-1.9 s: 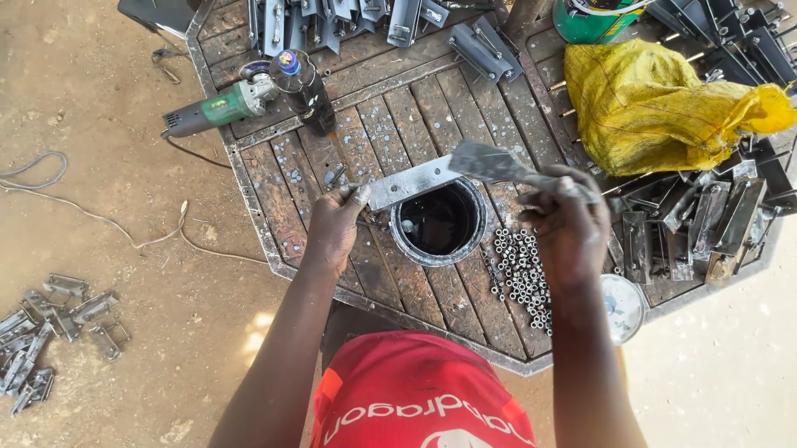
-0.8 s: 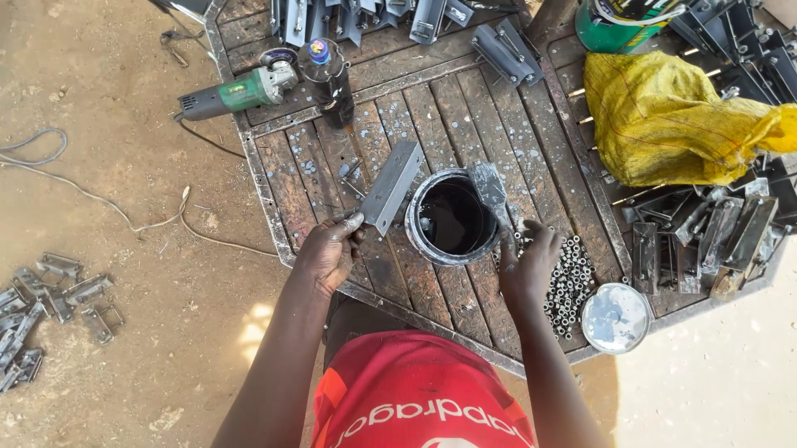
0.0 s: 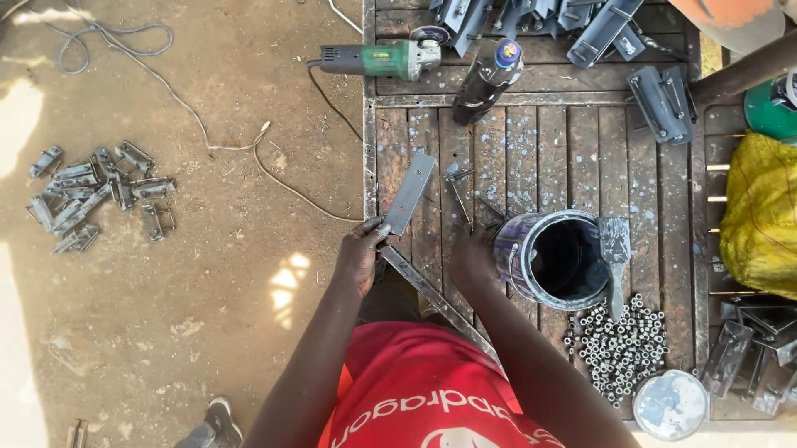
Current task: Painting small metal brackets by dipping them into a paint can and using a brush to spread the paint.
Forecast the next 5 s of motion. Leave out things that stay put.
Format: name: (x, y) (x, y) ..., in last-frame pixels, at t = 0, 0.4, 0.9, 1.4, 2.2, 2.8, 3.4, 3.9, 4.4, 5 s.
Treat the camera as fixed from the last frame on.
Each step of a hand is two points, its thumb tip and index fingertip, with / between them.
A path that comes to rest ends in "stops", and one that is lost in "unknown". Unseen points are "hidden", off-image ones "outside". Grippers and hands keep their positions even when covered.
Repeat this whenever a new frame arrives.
grey metal angle bracket: (410, 192) (406, 197) (408, 206) (423, 206) (442, 216) (457, 227) (463, 231) (458, 264) (445, 301) (445, 236)
metal strip with two bolts: (489, 213) (489, 213) (489, 213) (455, 287) (492, 243) (496, 240) (497, 241) (478, 257) (457, 305) (446, 255)
left hand: (390, 226)/(388, 219) (386, 234)/(385, 226) (385, 241)/(384, 232) (398, 240)/(397, 233) (413, 253)/(415, 244) (422, 262)/(425, 252) (423, 269)/(425, 257) (428, 270)/(435, 261) (433, 288)/(449, 285) (442, 279)/(453, 292)
right hand: (460, 252)/(467, 241) (444, 280)/(444, 268) (466, 273)/(474, 259) (463, 296)/(473, 293) (493, 252)/(486, 252) (498, 247)/(496, 249) (494, 248)/(494, 254) (514, 248)/(521, 255) (469, 286)/(465, 272) (457, 241)/(462, 237)

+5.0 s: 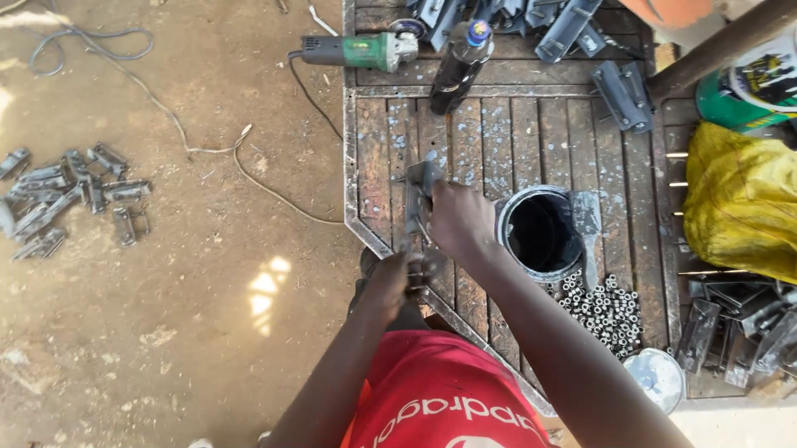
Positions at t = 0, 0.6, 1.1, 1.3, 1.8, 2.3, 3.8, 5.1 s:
paintbrush: (588, 229) (588, 229) (588, 229) (582, 227) (613, 217) (552, 233) (593, 231) (583, 248)
grey metal angle bracket: (420, 205) (401, 220) (403, 212) (408, 208) (464, 198) (459, 183) (511, 180) (506, 180)
metal strip with two bolts: (421, 227) (403, 251) (390, 211) (399, 205) (457, 199) (456, 191) (505, 188) (498, 185)
left hand: (417, 247)/(428, 263) (409, 218)/(408, 246) (409, 222)/(377, 231) (420, 218)/(363, 202) (456, 240)/(440, 172) (450, 232)/(441, 171) (504, 222)/(492, 167) (506, 217)/(490, 156)
right hand: (431, 209)/(436, 206) (410, 240)/(415, 238) (523, 229)/(536, 233) (568, 265)/(601, 257) (632, 233)/(645, 227) (569, 228)/(587, 221) (640, 246)/(636, 244) (626, 251)/(623, 257)

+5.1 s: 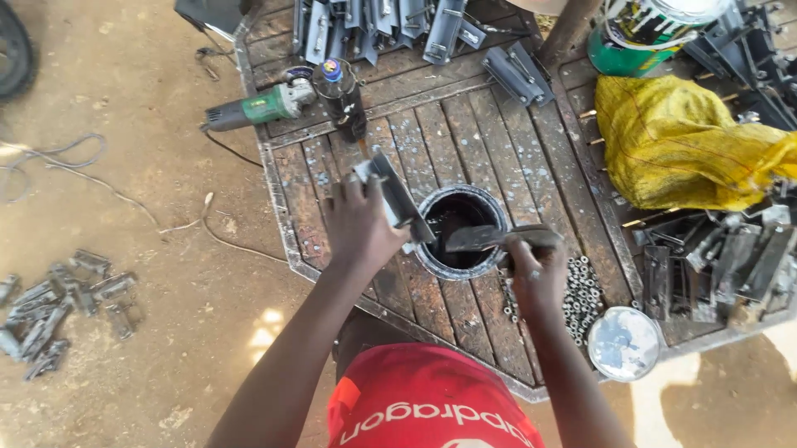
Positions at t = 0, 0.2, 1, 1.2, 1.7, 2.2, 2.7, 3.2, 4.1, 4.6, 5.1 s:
paintbrush: (492, 238) (492, 236) (487, 237) (473, 246) (493, 231) (510, 214) (486, 223) stops
grey metal angle bracket: (396, 197) (420, 219) (432, 223) (437, 221) (439, 222) (416, 213) (372, 248) (304, 250) (317, 221) (353, 230) (368, 234)
metal strip with two bolts: (391, 203) hidden hidden hidden hidden hidden hidden hidden (307, 244) (342, 251) (352, 254)
metal strip with two bolts: (340, 216) (340, 216) (340, 216) (340, 216) (340, 216) (340, 216) (340, 216) (347, 221) (355, 213) (372, 225) (361, 234)
left hand: (408, 230)/(375, 180) (412, 222)/(388, 193) (425, 212)/(397, 186) (429, 204)/(404, 180) (432, 210)/(397, 183) (420, 208)/(368, 198) (352, 237)/(348, 264) (287, 243)/(313, 276) (297, 215)/(323, 250) (330, 216)/(354, 256) (331, 227)/(354, 264)
right hand: (514, 235)/(514, 241) (500, 245)/(505, 237) (491, 246)/(492, 236) (477, 258)/(479, 245) (505, 238)/(501, 228) (516, 243)/(503, 219) (473, 282)/(474, 246) (358, 233)/(364, 224) (372, 226)/(375, 219) (389, 246)/(392, 233) (385, 254)/(384, 239)

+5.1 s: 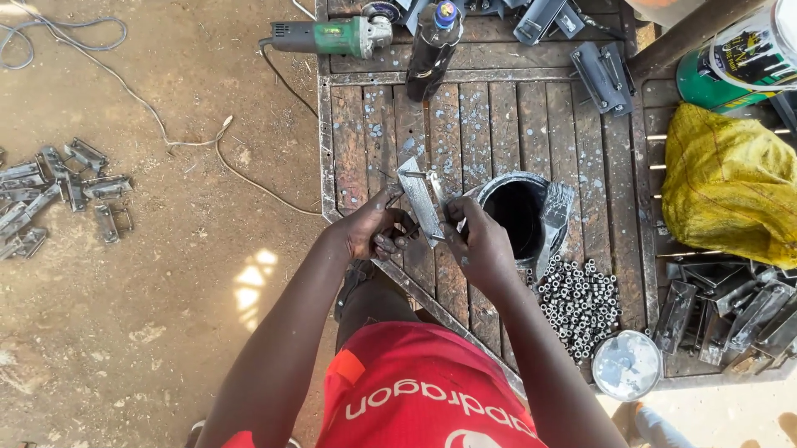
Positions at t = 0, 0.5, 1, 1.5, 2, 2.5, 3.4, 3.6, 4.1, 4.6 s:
paintbrush: (555, 224) (555, 224) (555, 224) (555, 224) (555, 228) (578, 225) (547, 261) (535, 256) (565, 250) (543, 246)
grey metal angle bracket: (420, 202) (421, 204) (426, 203) (438, 212) (429, 197) (450, 191) (452, 186) (451, 184) (457, 197) (468, 209)
metal strip with two bolts: (398, 218) hidden hidden hidden (414, 217) (434, 212) (433, 208) (433, 207) (434, 217) hidden
metal strip with two bolts: (437, 199) (426, 201) (429, 203) (442, 214) (434, 198) (457, 194) (458, 189) (458, 187) (464, 200) (476, 212)
left hand: (385, 185)/(397, 228) (403, 186)/(421, 236) (411, 186)/(427, 237) (423, 186)/(437, 241) (407, 184)/(425, 227) (427, 179)/(451, 227) (411, 168)/(450, 223) (408, 162)/(455, 221) (427, 172)/(459, 227) (440, 186)/(454, 233)
right hand: (447, 226)/(449, 210) (449, 221)/(446, 206) (443, 230)/(447, 218) (500, 221)/(510, 221) (534, 270)/(557, 261) (626, 250)/(618, 244) (590, 278)/(584, 273) (582, 274)/(575, 268) (616, 268)/(609, 263) (582, 261)/(575, 258)

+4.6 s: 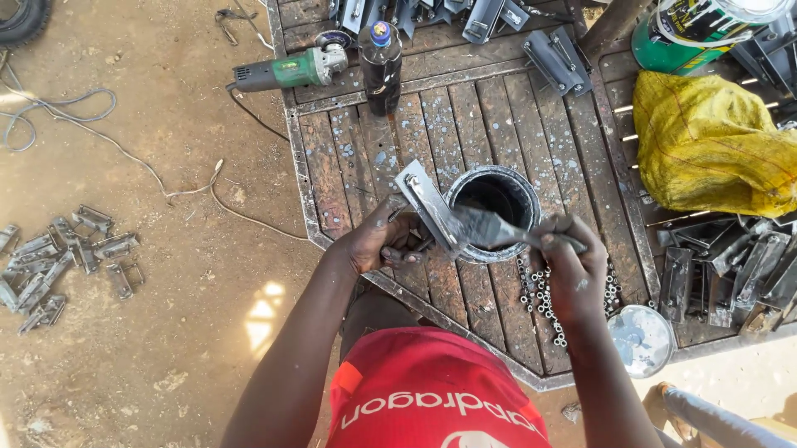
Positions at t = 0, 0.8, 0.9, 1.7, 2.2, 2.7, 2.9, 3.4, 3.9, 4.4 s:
paintbrush: (504, 231) (519, 247) (506, 250) (509, 222) (521, 188) (564, 174) (525, 196) (523, 191) (523, 191) hidden
grey metal angle bracket: (431, 208) (427, 200) (439, 209) (453, 235) (460, 243) (434, 204) (429, 212) (452, 229) (432, 212) (481, 134)
metal strip with two bolts: (432, 209) (429, 201) (441, 212) (455, 238) (462, 246) (438, 206) (433, 213) (454, 231) (431, 212) (479, 135)
left hand: (398, 190)/(423, 233) (403, 182)/(420, 234) (419, 184)/(430, 240) (424, 208)/(446, 266) (444, 211)/(442, 269) (421, 188)/(426, 233) (407, 195)/(412, 233) (438, 210)/(454, 250) (407, 191)/(441, 240) (388, 153)/(407, 167)
right hand: (545, 240)/(538, 238) (545, 251)/(527, 247) (529, 247)/(515, 249) (540, 225)/(538, 225) (563, 190)/(558, 189) (585, 202)/(586, 195) (535, 229)/(544, 226) (455, 261)/(473, 187) (443, 243)/(450, 197) (484, 161)/(498, 126)

